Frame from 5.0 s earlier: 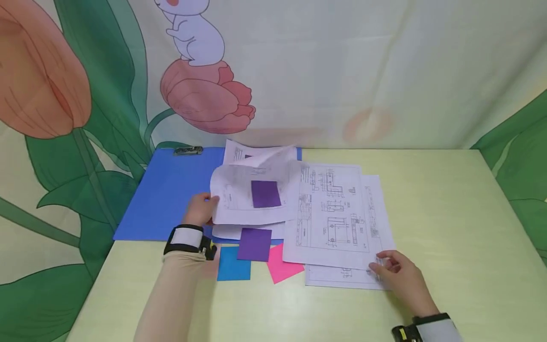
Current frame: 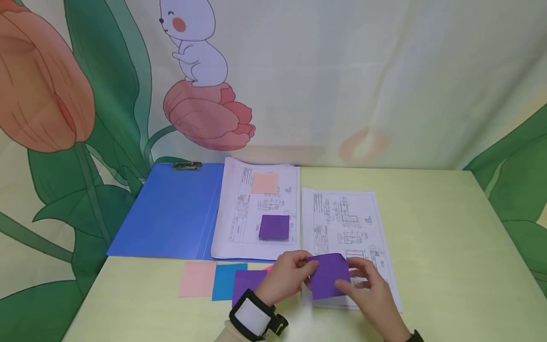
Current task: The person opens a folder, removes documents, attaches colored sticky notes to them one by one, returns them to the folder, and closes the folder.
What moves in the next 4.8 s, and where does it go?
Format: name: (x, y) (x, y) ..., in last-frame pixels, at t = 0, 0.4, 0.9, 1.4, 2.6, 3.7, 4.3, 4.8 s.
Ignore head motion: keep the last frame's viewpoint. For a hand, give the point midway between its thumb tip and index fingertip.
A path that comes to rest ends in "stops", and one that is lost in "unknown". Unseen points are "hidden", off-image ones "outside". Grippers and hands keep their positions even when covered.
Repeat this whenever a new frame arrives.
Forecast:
purple sticky note: (329, 276) (349, 211) (340, 209) (339, 210) (338, 210) (337, 206) (337, 212) (337, 212)
hot pink sticky note pad: (271, 270) (271, 270) (271, 270) (271, 270) (271, 270) (271, 270) (271, 270) (279, 283)
left hand: (308, 257) (312, 218) (314, 225) (315, 224) (317, 225) (318, 226) (316, 227) (280, 262)
right hand: (326, 261) (342, 212) (335, 208) (334, 208) (334, 209) (317, 206) (326, 208) (325, 201)

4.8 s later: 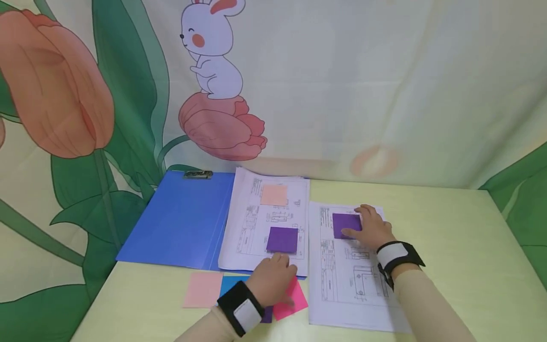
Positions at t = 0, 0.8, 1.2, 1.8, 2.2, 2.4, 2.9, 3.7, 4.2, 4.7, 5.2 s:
hot pink sticky note pad: (291, 300) (291, 298) (297, 295) (308, 276) (309, 276) (305, 273) (290, 281) (275, 293) stops
hot pink sticky note: hidden hidden hidden (313, 268) (317, 270) (336, 259) (357, 261) (336, 290) (354, 284) (372, 286) (375, 285)
left hand: (287, 275) (277, 281) (287, 267) (299, 256) (298, 255) (294, 255) (282, 262) (312, 272) (330, 266) (328, 278) (333, 282)
right hand: (334, 214) (322, 261) (293, 268) (308, 265) (316, 258) (324, 250) (344, 250) (327, 281) (351, 262) (365, 265) (366, 265)

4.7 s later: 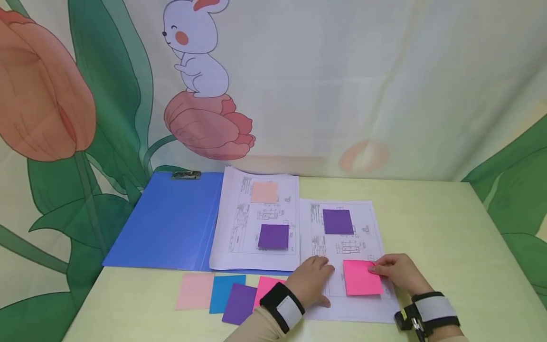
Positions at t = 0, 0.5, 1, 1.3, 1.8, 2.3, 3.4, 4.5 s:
white technical drawing sheet: (344, 256) (344, 256) (344, 256) (344, 256) (344, 256) (344, 256) (347, 255) (268, 205)
purple sticky note: (338, 221) (338, 221) (338, 221) (338, 221) (338, 221) (338, 221) (340, 222) (274, 173)
hot pink sticky note: (362, 277) (364, 276) (363, 277) (364, 277) (364, 278) (363, 278) (365, 276) (283, 230)
left hand: (320, 272) (324, 276) (325, 276) (326, 276) (326, 277) (324, 277) (318, 271) (232, 223)
right hand: (355, 258) (355, 258) (355, 259) (355, 259) (355, 259) (361, 259) (370, 265) (359, 246)

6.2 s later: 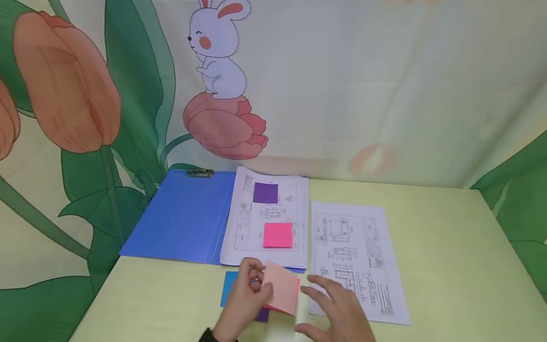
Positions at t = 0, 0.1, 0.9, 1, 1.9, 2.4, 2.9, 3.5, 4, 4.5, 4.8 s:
peach sticky note pad: hidden (298, 290) (302, 297) (303, 297) (203, 280) (211, 284) stops
peach sticky note: hidden hidden (309, 290) (311, 287) (388, 267) (389, 269) (340, 231) (344, 229) (337, 230) stops
right hand: (296, 288) (287, 291) (308, 284) (311, 280) (379, 259) (378, 261) (331, 232) (341, 216) (335, 216) stops

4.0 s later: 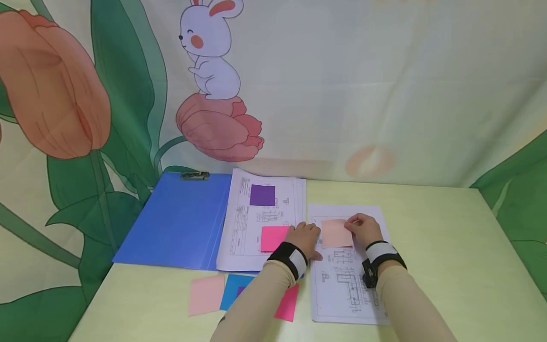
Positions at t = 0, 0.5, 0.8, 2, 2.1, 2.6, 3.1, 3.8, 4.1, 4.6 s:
purple sticky note pad: (241, 291) (241, 291) (241, 291) (241, 291) (241, 291) (241, 291) (252, 308) (270, 281) (299, 290) (306, 307)
purple sticky note: hidden hidden hidden hidden hidden hidden hidden hidden (303, 283) (311, 297)
left hand: (310, 237) (311, 237) (312, 238) (312, 236) (312, 237) (310, 233) (251, 287) (256, 264) (285, 269) (293, 274)

